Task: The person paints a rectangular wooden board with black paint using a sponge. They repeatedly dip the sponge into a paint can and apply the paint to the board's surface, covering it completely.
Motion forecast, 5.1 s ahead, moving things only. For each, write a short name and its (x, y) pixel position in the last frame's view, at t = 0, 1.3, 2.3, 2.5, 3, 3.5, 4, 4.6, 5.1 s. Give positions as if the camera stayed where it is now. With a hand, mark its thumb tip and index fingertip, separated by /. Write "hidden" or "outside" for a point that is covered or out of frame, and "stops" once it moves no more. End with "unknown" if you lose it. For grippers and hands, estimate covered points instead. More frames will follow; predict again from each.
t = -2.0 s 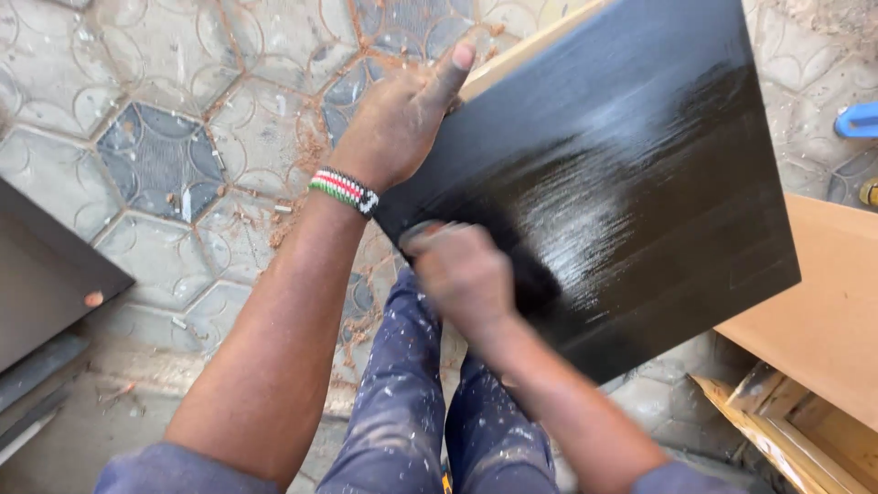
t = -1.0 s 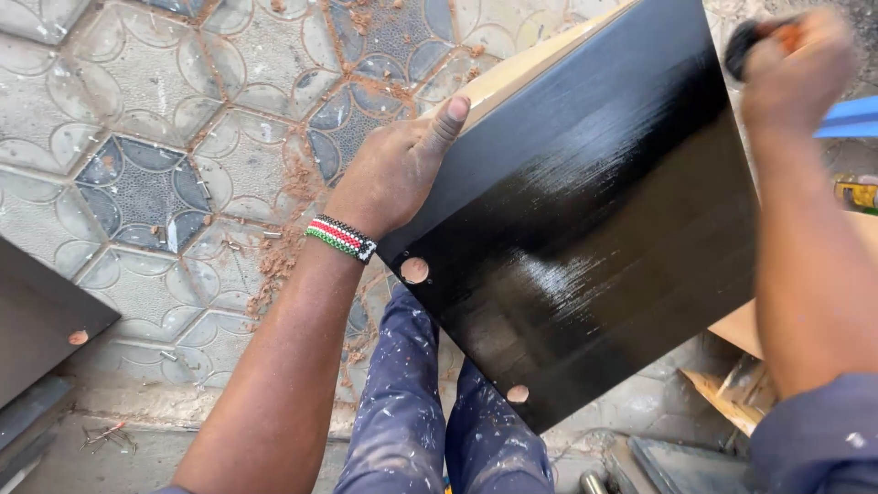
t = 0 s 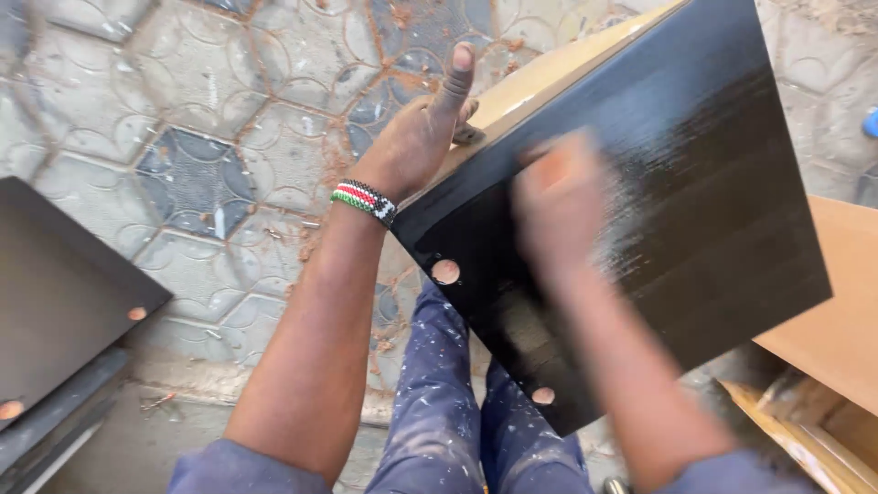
black painted wooden board: (631, 213) (610, 226) stops
paint-soaked sponge pad with orange cloth: (542, 161) (607, 324) (612, 339) (609, 339) (754, 402) (669, 203) (643, 81) (680, 66) (627, 84)
left hand: (459, 85)/(483, 102) (655, 386)/(634, 362) (650, 378)/(630, 359) (657, 382)/(637, 362) (759, 417)/(745, 425) (471, 128)/(484, 115) (435, 54)/(471, 102) (431, 31)/(468, 62) (440, 22)/(477, 111)
right hand: (549, 167)/(539, 162) (609, 319)/(603, 317) (615, 335)/(616, 337) (614, 335)/(618, 340) (777, 391)/(755, 372) (696, 194)/(676, 172) (620, 104)/(611, 97) (683, 66)/(673, 55) (641, 88)/(627, 85)

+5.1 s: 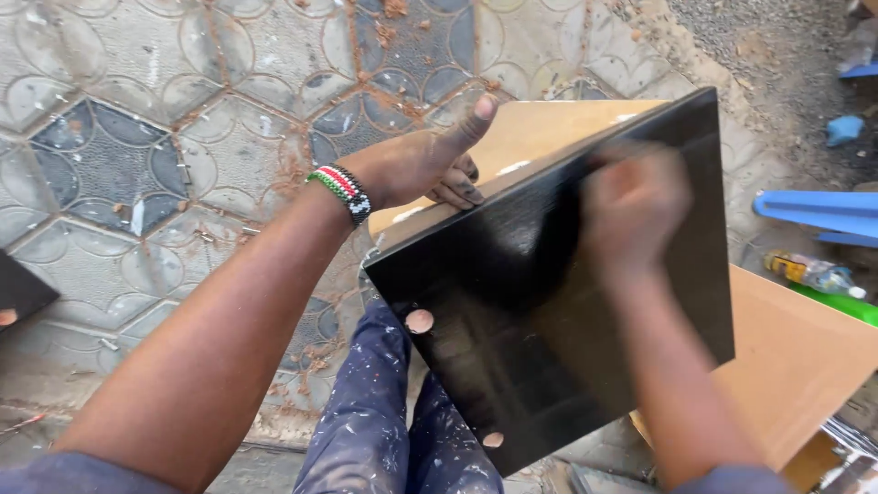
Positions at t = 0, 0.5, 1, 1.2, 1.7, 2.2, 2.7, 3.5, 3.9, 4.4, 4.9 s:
paint-soaked sponge pad with orange cloth: (610, 165) (531, 203) (548, 167) (547, 164) (396, 239) (781, 60) (484, 195) (476, 364) (605, 392) (554, 422) (430, 386)
left hand: (483, 106)/(477, 170) (367, 80)/(424, 132) (167, 222)/(324, 178) (192, 260)/(316, 215) (188, 260)/(279, 201) (426, 221)/(451, 198) (242, 221)/(296, 201) (333, 310)/(337, 292) (390, 339)/(391, 311) (364, 345)/(383, 316) (311, 356)/(354, 319)
right hand: (623, 171)/(610, 165) (534, 208)/(519, 196) (544, 176)/(536, 159) (534, 164)/(545, 154) (410, 246)/(404, 235) (801, 60)/(767, 47) (488, 198)/(474, 194) (481, 370)/(491, 348) (609, 408)/(614, 377) (557, 419)/(551, 389) (429, 395)/(429, 317)

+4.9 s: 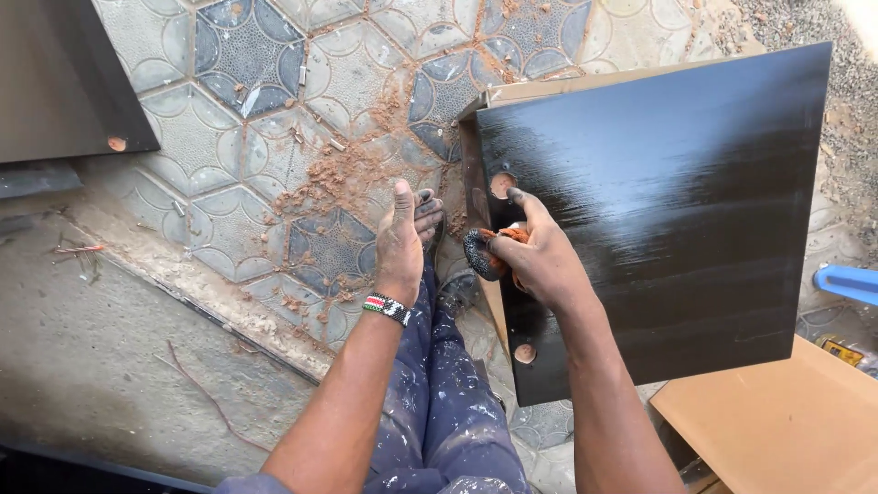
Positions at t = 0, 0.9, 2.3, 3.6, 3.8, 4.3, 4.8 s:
black painted wooden board: (652, 226) (652, 226) (652, 226) (652, 226) (652, 226) (619, 225) (615, 222)
paint-soaked sponge pad with orange cloth: (491, 252) (527, 246) (505, 220) (581, 242) (627, 263) (851, 298) (823, 221)
left hand: (398, 183)/(430, 192) (392, 180)/(420, 192) (505, 223)/(493, 232) (570, 245)/(567, 243) (575, 260)/(577, 245) (506, 237)/(482, 241) (487, 221)/(473, 232)
right hand: (494, 248)/(507, 195) (550, 231)/(518, 231) (538, 249)/(522, 211) (587, 264)/(571, 246) (639, 270)/(629, 255) (815, 284)/(834, 288) (787, 223)/(776, 214)

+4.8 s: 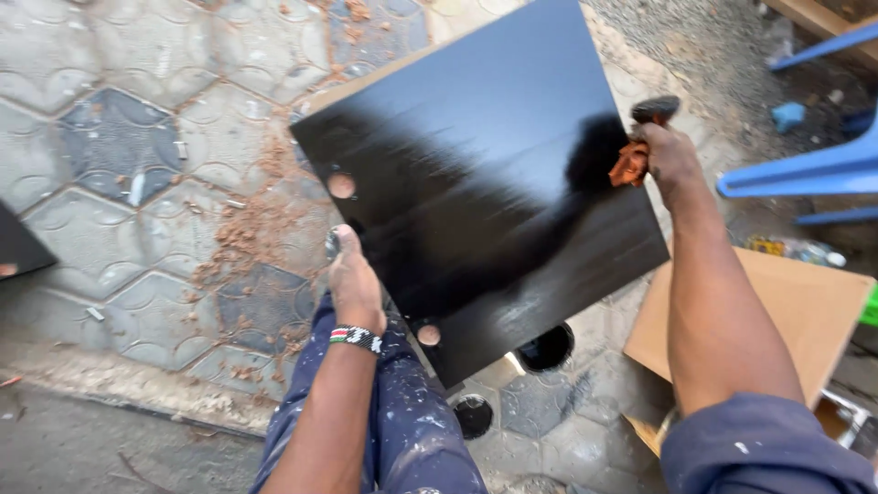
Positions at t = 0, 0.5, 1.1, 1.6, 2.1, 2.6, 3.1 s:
black painted wooden board: (480, 192) (499, 193) (335, 127) outside outside outside outside
paint-soaked sponge pad with orange cloth: (645, 134) (657, 138) (547, 81) outside outside outside outside
left hand: (343, 224)/(351, 241) (360, 247)/(358, 240) (119, 179)/(129, 194) outside outside outside outside
right hand: (617, 146)/(612, 141) (639, 132)/(628, 156) (535, 74)/(515, 89) outside outside outside outside

